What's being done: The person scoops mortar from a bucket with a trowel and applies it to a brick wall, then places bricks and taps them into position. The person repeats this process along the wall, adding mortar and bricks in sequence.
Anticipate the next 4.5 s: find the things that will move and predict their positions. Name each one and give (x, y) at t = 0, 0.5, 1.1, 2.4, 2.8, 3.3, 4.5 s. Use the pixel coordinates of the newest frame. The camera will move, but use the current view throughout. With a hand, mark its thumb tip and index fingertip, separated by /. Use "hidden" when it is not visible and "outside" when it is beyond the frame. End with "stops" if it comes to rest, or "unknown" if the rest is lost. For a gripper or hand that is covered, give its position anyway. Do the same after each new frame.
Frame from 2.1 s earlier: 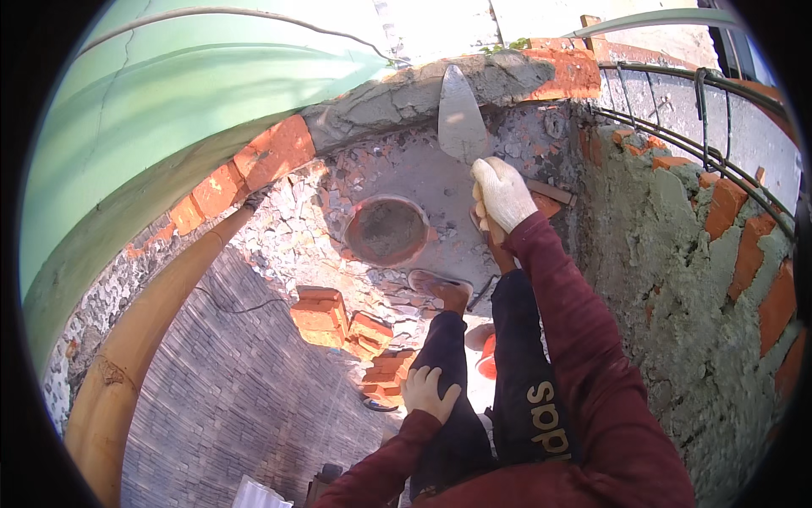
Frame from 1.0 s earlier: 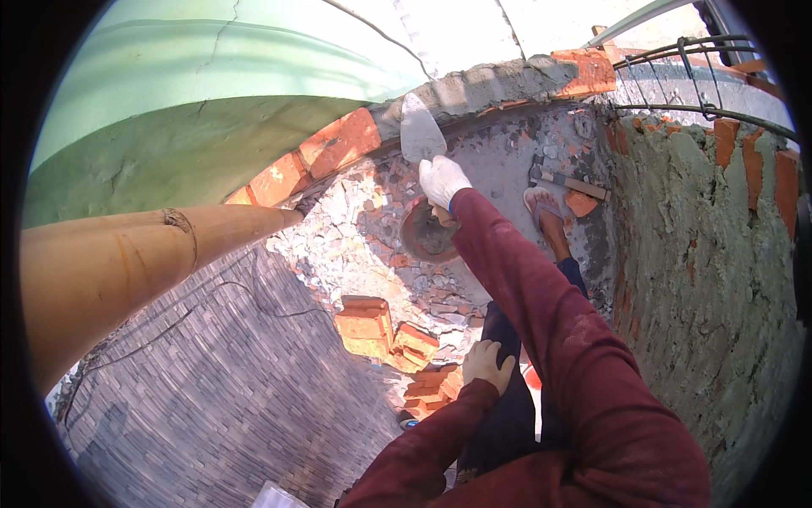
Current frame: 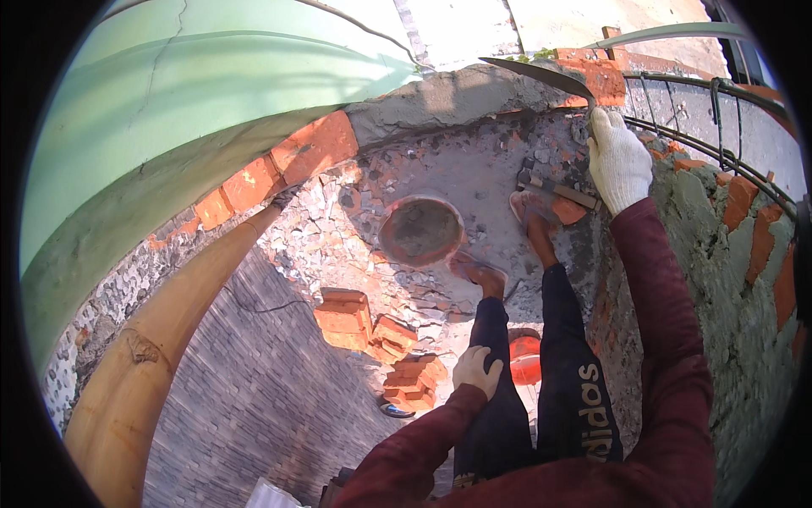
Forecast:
steel trowel with wooden handle: (552, 77) (432, 70) (607, 68) (518, 188) (446, 209) (429, 231) (411, 135)
left hand: (499, 362)/(487, 349) (497, 361)/(487, 351) (493, 361)/(484, 351) (507, 377)/(498, 367) (504, 379)/(495, 368) (508, 381)/(500, 369) (513, 375)/(504, 364)
right hand: (595, 137)/(598, 121) (481, 88)/(481, 78) (640, 128)/(643, 112) (565, 225)/(575, 213) (466, 234)/(471, 230) (456, 242)/(460, 233) (447, 168)/(462, 159)

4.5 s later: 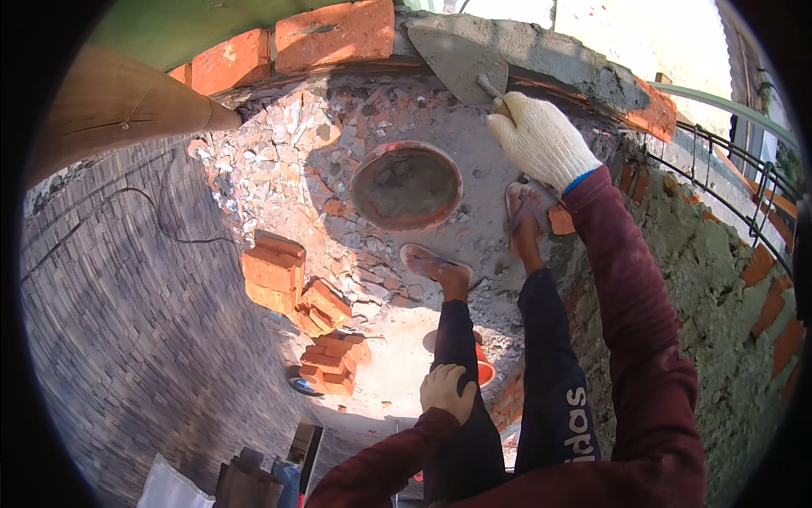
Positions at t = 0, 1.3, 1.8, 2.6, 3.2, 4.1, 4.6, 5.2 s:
steel trowel with wooden handle: (466, 63) (588, 115) (549, 21) (509, 106) (625, 103) (427, 150) (415, 179) (417, 170)
orange clay brick: (273, 260) (273, 260) (273, 260) (273, 260) (273, 260) (273, 260) (265, 263) (255, 269)
left hand: (472, 383)/(463, 368) (462, 378)/(454, 363) (460, 370)/(448, 357) (489, 330)/(490, 313) (429, 310)/(427, 287) (288, 281)/(270, 304) (291, 251)/(265, 278) (261, 296)/(247, 272)
right hand: (498, 115)/(511, 116) (609, 167)/(614, 167) (622, 93)/(620, 63) (550, 160)/(563, 143) (615, 149)/(617, 146) (440, 164)/(418, 156) (426, 210)/(397, 202) (379, 208)/(356, 192)

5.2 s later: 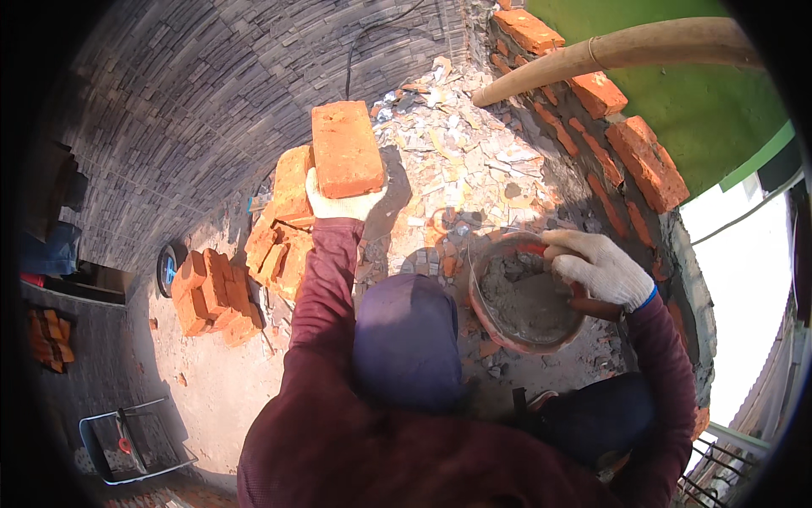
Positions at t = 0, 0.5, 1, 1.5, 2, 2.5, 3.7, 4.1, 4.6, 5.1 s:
steel trowel with wooden handle: (553, 302) (553, 302) (553, 302) (553, 302) (553, 302) (553, 302) (751, 308) (725, 263) (725, 268) (724, 256)
orange clay brick: (346, 149) (610, 231) (658, 302) (687, 260) (685, 255) (687, 256) (684, 260) stops
left hand: (311, 163)/(341, 138) (558, 234)/(588, 185) (646, 260)/(681, 201) (644, 219)/(687, 201) (657, 232)/(686, 208) (660, 229)/(683, 212) (654, 229)/(679, 220) (654, 227)/(679, 219) (659, 229)/(684, 220) (666, 242)/(678, 222)
right hand: (561, 269)/(547, 239) (642, 246)/(621, 147) (657, 352)/(696, 268) (683, 295)/(702, 248) (681, 294)/(701, 245) (683, 286)/(703, 241) (699, 402)/(715, 381) (718, 334)/(737, 310) (717, 335)/(733, 309) (724, 321)/(741, 298)

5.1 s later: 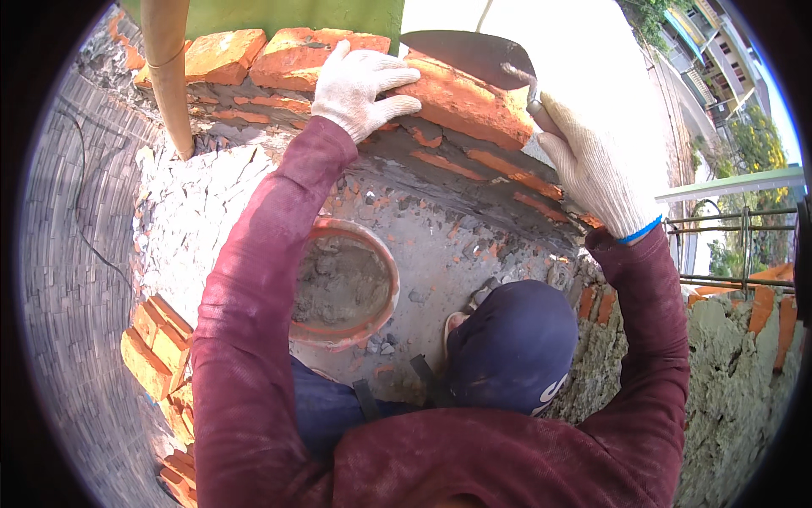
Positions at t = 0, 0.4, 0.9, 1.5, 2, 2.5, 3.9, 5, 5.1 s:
steel trowel with wooden handle: (480, 60) (504, 72) (519, 73) (502, 68) (398, 241) (386, 288) (497, 186) (495, 166) (512, 166)
left hand: (413, 106)/(411, 74) (416, 105)/(413, 72) (415, 107)/(417, 74) (462, 175)/(484, 117) (267, 221)/(267, 200) (298, 218)/(292, 187) (234, 183)/(243, 176) (241, 192)/(244, 173) (242, 192)/(245, 172)
right hand: (554, 128)/(557, 82) (574, 142)/(570, 102) (578, 149)/(576, 116) (575, 145)/(576, 112) (476, 229)/(465, 209) (447, 251)/(439, 241) (513, 234)/(520, 245) (528, 218)/(533, 233) (543, 212)/(542, 226)

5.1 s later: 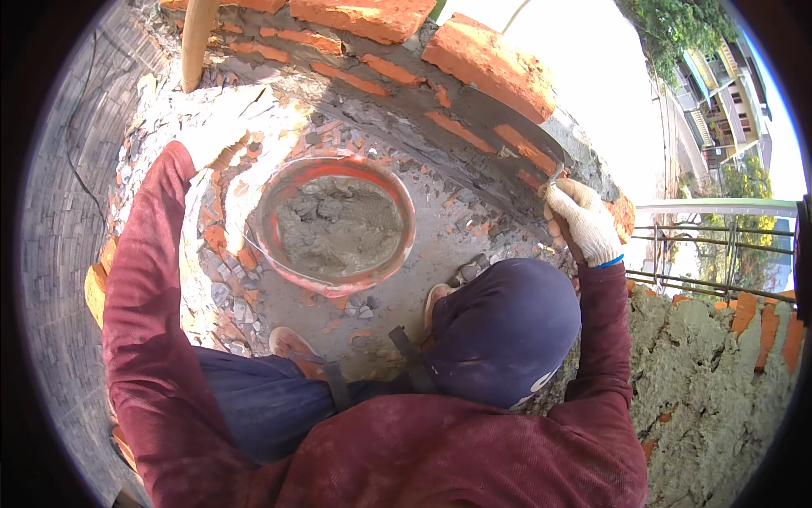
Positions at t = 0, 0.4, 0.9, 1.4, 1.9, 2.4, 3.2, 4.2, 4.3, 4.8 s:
steel trowel with wooden handle: (528, 137) (485, 164) (383, 232) (380, 247) (453, 145) (477, 113) (509, 112) (503, 101) (475, 82) (496, 21)
left hand: (240, 130)/(247, 110) (273, 153)/(283, 124) (291, 164)/(300, 128) (286, 159)/(293, 132) (243, 130)/(248, 141) (237, 136)/(245, 141) (250, 141)/(256, 148) (267, 128)/(270, 107) (272, 126)/(274, 109) (268, 138)/(275, 110)
right hand: (549, 188)/(545, 203) (536, 219)/(538, 193) (449, 214)/(437, 205) (432, 255)/(423, 229) (470, 206)/(477, 201) (505, 174)/(495, 179) (541, 177)/(530, 174) (565, 144)/(571, 141) (546, 105)/(552, 106) (581, 90)/(580, 68)

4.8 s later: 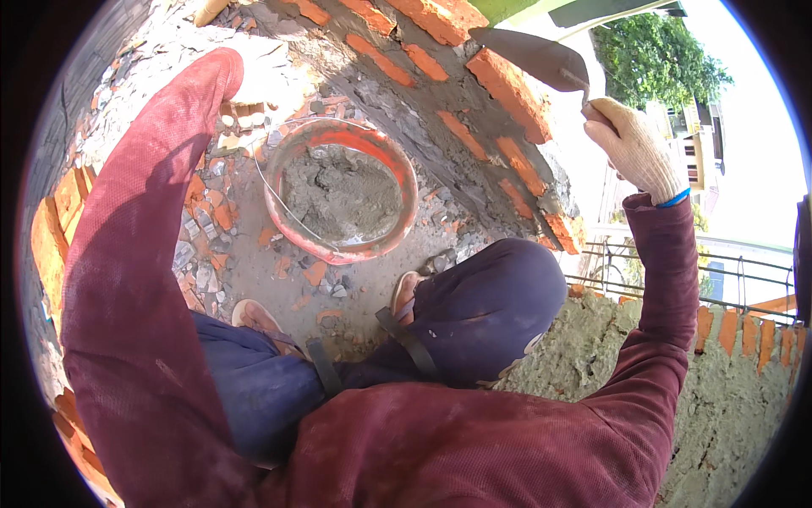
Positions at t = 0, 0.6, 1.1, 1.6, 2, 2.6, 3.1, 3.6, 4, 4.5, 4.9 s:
steel trowel with wooden handle: (543, 61) (364, 191) (410, 191) (374, 249) (370, 244) (408, 214) (579, 202) (603, 217) (571, 229) (574, 214) (578, 222)
red mortar bucket: (340, 189) (345, 198) (374, 194) (379, 200) (381, 200) (328, 190) (321, 193) (325, 190) (333, 189) stops
left hand: (278, 92)/(290, 69) (298, 119)/(303, 90) (347, 130)/(341, 144) (357, 136)/(349, 151) (349, 141)/(344, 155) (285, 114)/(296, 126) (272, 108)/(280, 125) (280, 104)/(285, 125) (292, 91)/(301, 110) (299, 88)/(309, 106) (299, 84)/(308, 103)
right hand: (590, 129)/(590, 113) (439, 199)/(431, 189) (454, 235)/(449, 223) (421, 288)/(414, 282) (409, 287)/(409, 277) (461, 282)/(466, 272) (598, 262)/(601, 253) (600, 269)/(606, 263) (573, 265)/(561, 280) (581, 251)/(571, 267) (590, 250)/(572, 262)

